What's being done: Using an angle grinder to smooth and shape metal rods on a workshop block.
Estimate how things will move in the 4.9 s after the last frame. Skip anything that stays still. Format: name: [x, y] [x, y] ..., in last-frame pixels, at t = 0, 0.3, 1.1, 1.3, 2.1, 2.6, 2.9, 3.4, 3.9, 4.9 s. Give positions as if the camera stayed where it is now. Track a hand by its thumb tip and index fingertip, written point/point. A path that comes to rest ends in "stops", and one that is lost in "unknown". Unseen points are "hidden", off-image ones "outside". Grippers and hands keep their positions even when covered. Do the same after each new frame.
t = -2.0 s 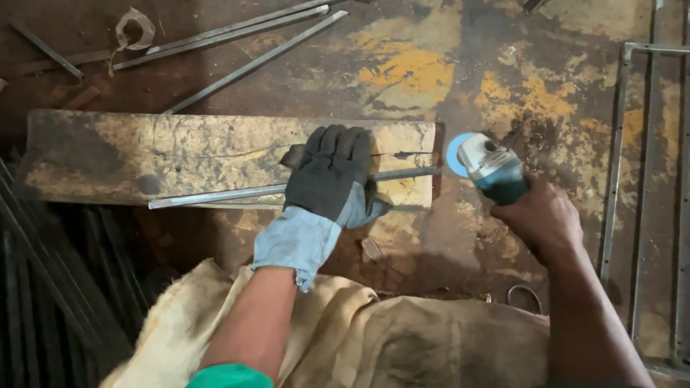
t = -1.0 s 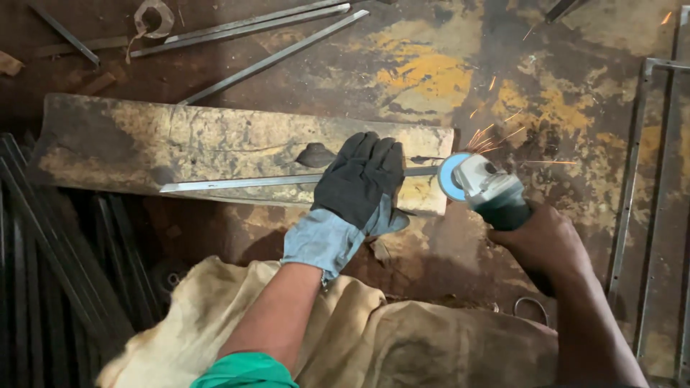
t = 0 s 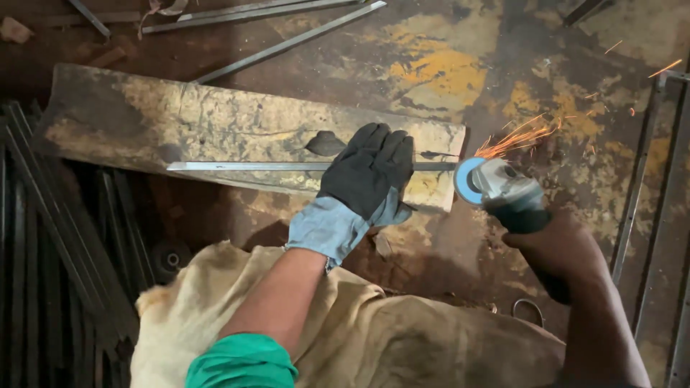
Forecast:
teal angle grinder with blue disc: [517, 207] [515, 204] [523, 211] [513, 203] [531, 217] [513, 216] [512, 214] [517, 213] [518, 203] [527, 186]
left hand: [407, 212]/[406, 142] [407, 211]/[406, 141] [405, 189]/[410, 143] [410, 211]/[407, 142] [408, 226]/[406, 153] [404, 229]/[404, 156] [407, 228]/[409, 152] [408, 229]/[410, 154] [409, 222]/[416, 149] [411, 228]/[412, 153]
right hand: [508, 241]/[537, 224] [507, 237]/[534, 215] [512, 245]/[537, 228] [505, 237]/[530, 218] [518, 240]/[529, 240] [499, 235]/[502, 230] [499, 233]/[503, 222] [503, 231]/[506, 229] [505, 234]/[534, 201] [515, 213]/[547, 181]

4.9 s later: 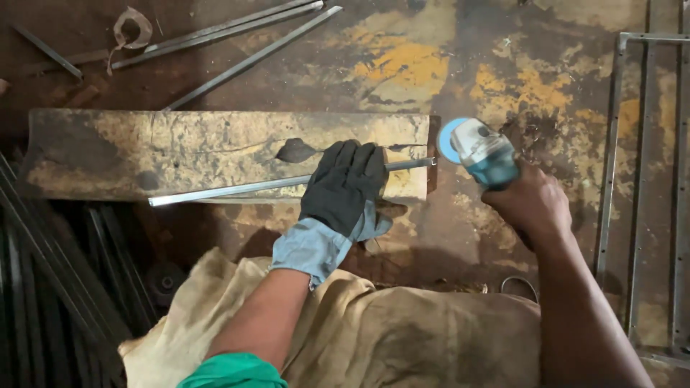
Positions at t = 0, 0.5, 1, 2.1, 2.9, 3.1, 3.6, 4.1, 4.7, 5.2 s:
teal angle grinder with blue disc: [495, 169] [513, 178] [514, 180] [495, 182] [493, 178] [487, 180] [520, 200] [506, 202] [502, 203] [511, 201]
square steel rod with mitred ends: [293, 181] [290, 165] [283, 158] [296, 182] [297, 181] [295, 181] [298, 178] [298, 181] [299, 180] [304, 191]
left hand: [387, 223]/[377, 151] [368, 176]/[370, 130] [361, 160]/[356, 135] [382, 177]/[382, 156] [381, 174]/[382, 152] [379, 178]/[376, 155] [374, 159]/[371, 142] [376, 167]/[374, 151] [378, 170]/[375, 151] [385, 197]/[380, 151]
right hand: [486, 197]/[513, 163] [500, 208]/[526, 172] [500, 211]/[525, 176] [482, 208]/[504, 177] [483, 207]/[507, 169] [479, 208]/[505, 168] [510, 218]/[514, 210] [510, 221]/[488, 209] [501, 221]/[485, 214] [506, 217]/[501, 220]

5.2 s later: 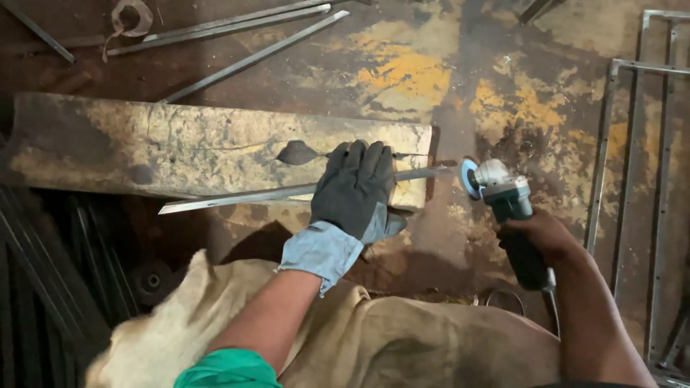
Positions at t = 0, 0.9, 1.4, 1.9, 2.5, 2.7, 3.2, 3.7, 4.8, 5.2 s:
teal angle grinder with blue disc: [510, 208] [509, 196] [488, 181] [510, 183] [507, 184] [486, 176] [508, 195] [483, 204] [589, 146] [552, 153]
square steel rod with mitred ends: [307, 189] [307, 189] [308, 190] [304, 181] [296, 166] [294, 165] [292, 165] [292, 172] [331, 145] [331, 165]
left hand: [388, 198]/[386, 152] [397, 228]/[388, 158] [401, 221]/[388, 156] [396, 210]/[386, 137] [388, 195]/[375, 124] [378, 178]/[372, 124] [386, 195]/[370, 120] [389, 198]/[369, 125] [253, 178]/[229, 147] [269, 187]/[264, 177]
right hand: [505, 224]/[500, 227] [498, 219]/[502, 215] [481, 211]/[505, 182] [498, 214]/[527, 183] [494, 215]/[528, 175] [477, 206]/[507, 167] [497, 216]/[506, 203] [480, 217]/[473, 216] [564, 158]/[557, 146] [530, 163]/[522, 156]

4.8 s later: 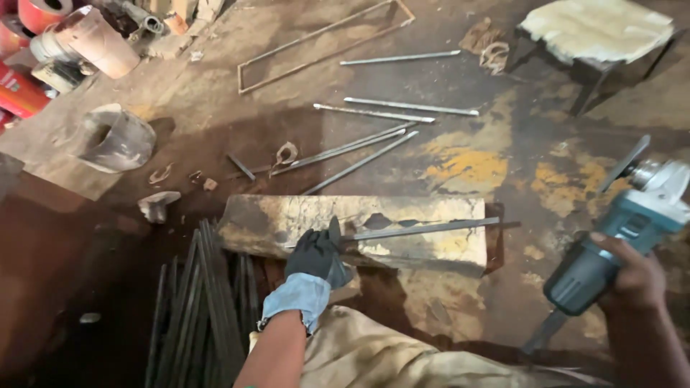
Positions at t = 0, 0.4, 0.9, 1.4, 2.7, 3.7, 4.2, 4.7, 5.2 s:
teal angle grinder with blue disc: [631, 226] [602, 238] [580, 235] [566, 237] stops
square steel rod with mitred ends: [394, 233] [389, 244] [399, 215] [387, 234] [395, 225] [391, 221] stops
left hand: [335, 252]/[325, 231] [342, 255]/[341, 250] [357, 263]/[355, 261] [377, 253]/[384, 264] [383, 289]/[384, 294] [389, 284]/[390, 286] [382, 286]/[384, 286] [386, 280]/[384, 282] [388, 267]/[395, 271]
right hand: [602, 238]/[601, 230] [576, 246]/[574, 243] [558, 247]/[556, 236] [545, 247]/[548, 238] [548, 245]/[552, 240] [547, 247]/[549, 239] [542, 248]/[549, 240] [541, 249]/[545, 244] [542, 250]/[541, 246]

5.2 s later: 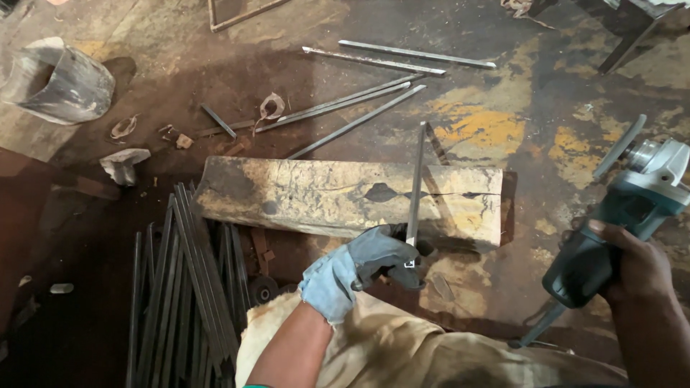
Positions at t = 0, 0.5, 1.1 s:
square steel rod with mitred ends: [416, 194] [416, 179] [416, 172]

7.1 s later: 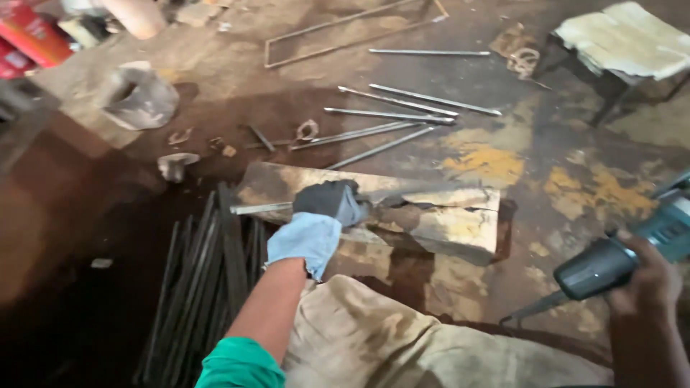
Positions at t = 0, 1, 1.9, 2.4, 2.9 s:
teal angle grinder with blue disc: [652, 237] [650, 254] [606, 274] [585, 276] [577, 267]
square steel rod with mitred ends: [318, 203] [408, 216] [403, 226] stops
left hand: [362, 198]/[351, 190] [432, 226]/[425, 212] [454, 253]/[451, 223] [460, 281]/[454, 219] [460, 278]/[453, 219]
right hand: [630, 241]/[637, 237] [611, 277]/[647, 265] [594, 305]/[624, 275] [577, 303]/[608, 275] [568, 296]/[598, 266]

